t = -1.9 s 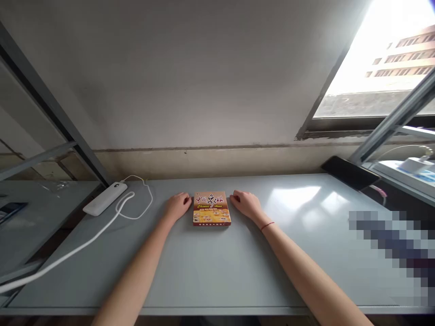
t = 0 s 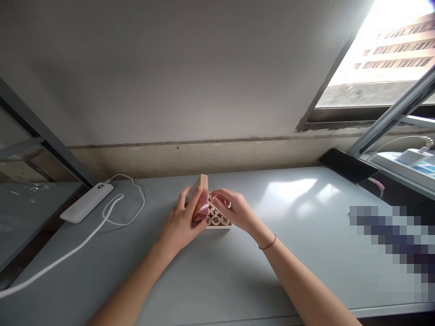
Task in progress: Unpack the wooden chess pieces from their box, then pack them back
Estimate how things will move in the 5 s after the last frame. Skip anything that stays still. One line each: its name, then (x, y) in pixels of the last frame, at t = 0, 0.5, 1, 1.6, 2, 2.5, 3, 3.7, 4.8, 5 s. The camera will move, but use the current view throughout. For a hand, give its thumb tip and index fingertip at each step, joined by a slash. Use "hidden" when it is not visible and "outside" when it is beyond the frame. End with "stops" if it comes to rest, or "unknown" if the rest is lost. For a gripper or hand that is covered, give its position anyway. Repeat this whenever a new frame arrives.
printed chess box lid: (201, 197) (179, 200) (165, 206) (160, 217) (156, 221) stops
chess box tray: (214, 214) (214, 214) (212, 210) (204, 214) (201, 218) stops
round wooden chess piece: hidden (195, 197) (195, 197) (195, 197) (195, 197) (184, 204) (202, 199) (226, 193) stops
left hand: (203, 217)/(200, 189) (174, 198)/(169, 199) (185, 205)/(187, 204) (182, 210)/(184, 212) (181, 207)/(181, 210) (186, 203)/(185, 205) (204, 197)/(200, 198) (187, 205)/(185, 208) (199, 198)/(199, 196) (192, 199)/(194, 195)
right hand: (214, 199)/(211, 199) (229, 199)/(234, 208) (228, 204)/(228, 211) (221, 208)/(221, 214) (219, 210)/(218, 215) (218, 209)/(218, 214) (208, 207)/(201, 199) (229, 195)/(228, 194) (222, 193)/(221, 190) (229, 192)/(228, 191)

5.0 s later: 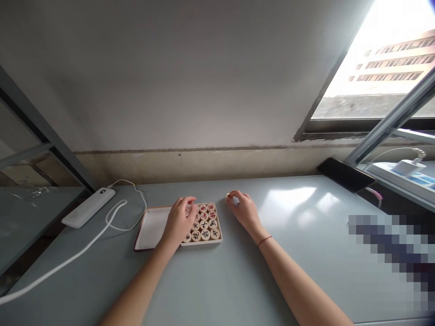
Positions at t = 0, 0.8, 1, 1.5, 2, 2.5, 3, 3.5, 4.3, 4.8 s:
round wooden chess piece: hidden (196, 208) (196, 208) (196, 208) (207, 207) (234, 196) (235, 197) (235, 197) hidden hidden
round wooden chess piece: hidden hidden hidden hidden (196, 216) (201, 203) (208, 211) (236, 194) stops
left hand: (194, 205)/(196, 202) (182, 206)/(186, 206) (186, 205)/(185, 210) (198, 210)/(195, 212) (207, 207)/(205, 208) (202, 208)/(202, 199) (207, 214)/(212, 205) (203, 213)/(210, 206) (201, 212)/(206, 208) (202, 207)/(202, 213)
right hand: (230, 199)/(229, 197) (227, 198)/(227, 195) (227, 197)/(228, 195) (216, 205)/(215, 206) (212, 211)/(207, 201) (235, 197)/(234, 198) (212, 213)/(208, 210) (238, 195)/(235, 195) (234, 197)/(234, 193) (217, 209)/(215, 209)

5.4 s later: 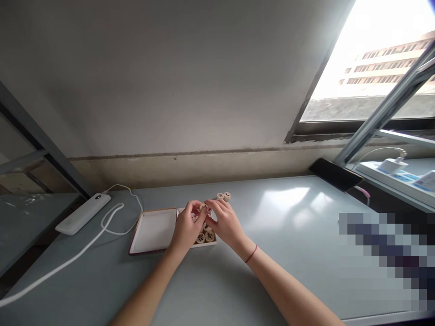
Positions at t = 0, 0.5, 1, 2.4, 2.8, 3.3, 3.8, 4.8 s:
round wooden chess piece: (203, 206) (234, 197) (234, 199) (234, 199) (234, 199) hidden hidden hidden
round wooden chess piece: (194, 216) (191, 202) (200, 214) (234, 194) stops
round wooden chess piece: (206, 209) (206, 209) (206, 209) (206, 209) (204, 209) (207, 206) (235, 187) hidden
round wooden chess piece: hidden hidden hidden hidden hidden hidden (202, 203) (237, 190)
left hand: (205, 209)/(202, 208) (193, 207)/(191, 199) (202, 215)/(203, 208) (202, 213)/(199, 216) (205, 210)/(203, 214) (206, 207)/(206, 206) (203, 204)/(201, 203) (196, 209)/(196, 196)
right hand: (205, 213)/(202, 206) (236, 199)/(236, 194) (200, 217)/(201, 211) (215, 205)/(213, 206) (211, 208)/(211, 210) (212, 214)/(209, 205) (236, 194)/(232, 190) (235, 194)/(234, 190)

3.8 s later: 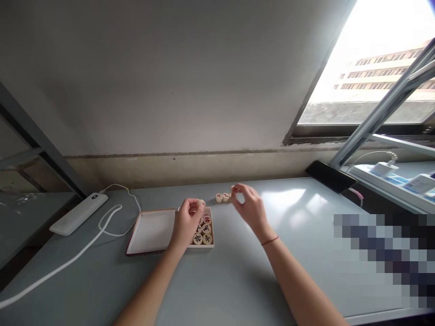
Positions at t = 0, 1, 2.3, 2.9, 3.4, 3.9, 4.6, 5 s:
round wooden chess piece: (201, 204) (236, 192) (239, 195) stops
round wooden chess piece: hidden hidden hidden hidden hidden hidden (185, 212) (217, 200)
left hand: (202, 205)/(200, 204) (195, 210)/(195, 197) (177, 209)/(174, 199) (178, 210)/(180, 220) (182, 215)/(183, 224) (185, 219)/(185, 224) (185, 210)/(187, 211) (190, 210)/(191, 208)
right hand: (235, 195)/(231, 191) (234, 195)/(233, 192) (241, 197)/(238, 192) (209, 207)/(211, 218) (208, 207)/(207, 214) (208, 208)/(205, 212) (198, 218)/(198, 212) (216, 202)/(213, 201)

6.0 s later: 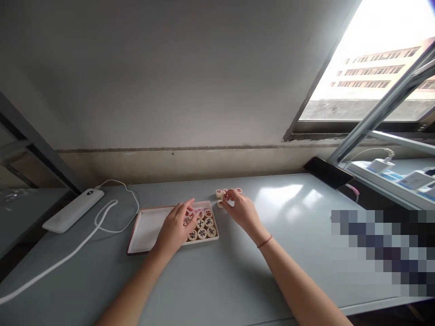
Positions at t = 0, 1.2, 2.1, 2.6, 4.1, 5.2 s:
round wooden chess piece: hidden hidden (209, 212) (229, 203) (228, 205) hidden
round wooden chess piece: hidden hidden (202, 214) (195, 209) (229, 200) (229, 198)
left hand: (196, 214)/(196, 202) (190, 214)/(190, 219) (203, 216)/(203, 213) (197, 213)/(197, 204) (199, 217)/(205, 210) (200, 213)/(198, 217)
right hand: (226, 200)/(225, 198) (209, 212)/(207, 210) (212, 210)/(209, 211) (234, 200)/(233, 204) (230, 207)/(235, 211) (219, 215)/(204, 209)

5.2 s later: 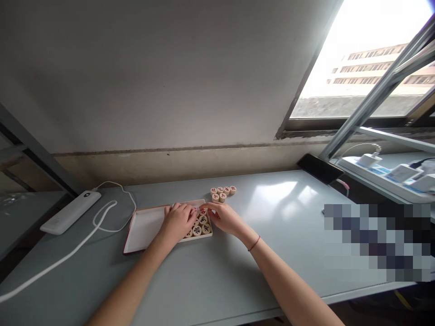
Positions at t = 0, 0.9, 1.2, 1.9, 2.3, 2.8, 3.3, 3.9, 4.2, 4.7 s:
round wooden chess piece: hidden (198, 207) (206, 205) (216, 199) (228, 199) (230, 200) (229, 200) (229, 200) (229, 200) hidden
round wooden chess piece: hidden hidden (198, 207) (201, 211) (229, 193) stops
left hand: (195, 211)/(193, 215) (196, 209)/(195, 206) (198, 210)/(197, 207) (204, 216)/(203, 208) (205, 217)/(203, 204) (203, 216)/(203, 206) (201, 214)/(203, 207) (195, 212)/(198, 208) (198, 212)/(198, 216) (203, 208)/(205, 207)
right hand: (213, 213)/(199, 208) (204, 211)/(199, 205) (207, 206)/(204, 203) (214, 201)/(214, 208) (226, 189)/(226, 200) (231, 193)/(240, 206) (229, 203)/(240, 207) (231, 201)/(232, 206) (213, 213)/(203, 207) (210, 210)/(203, 208)

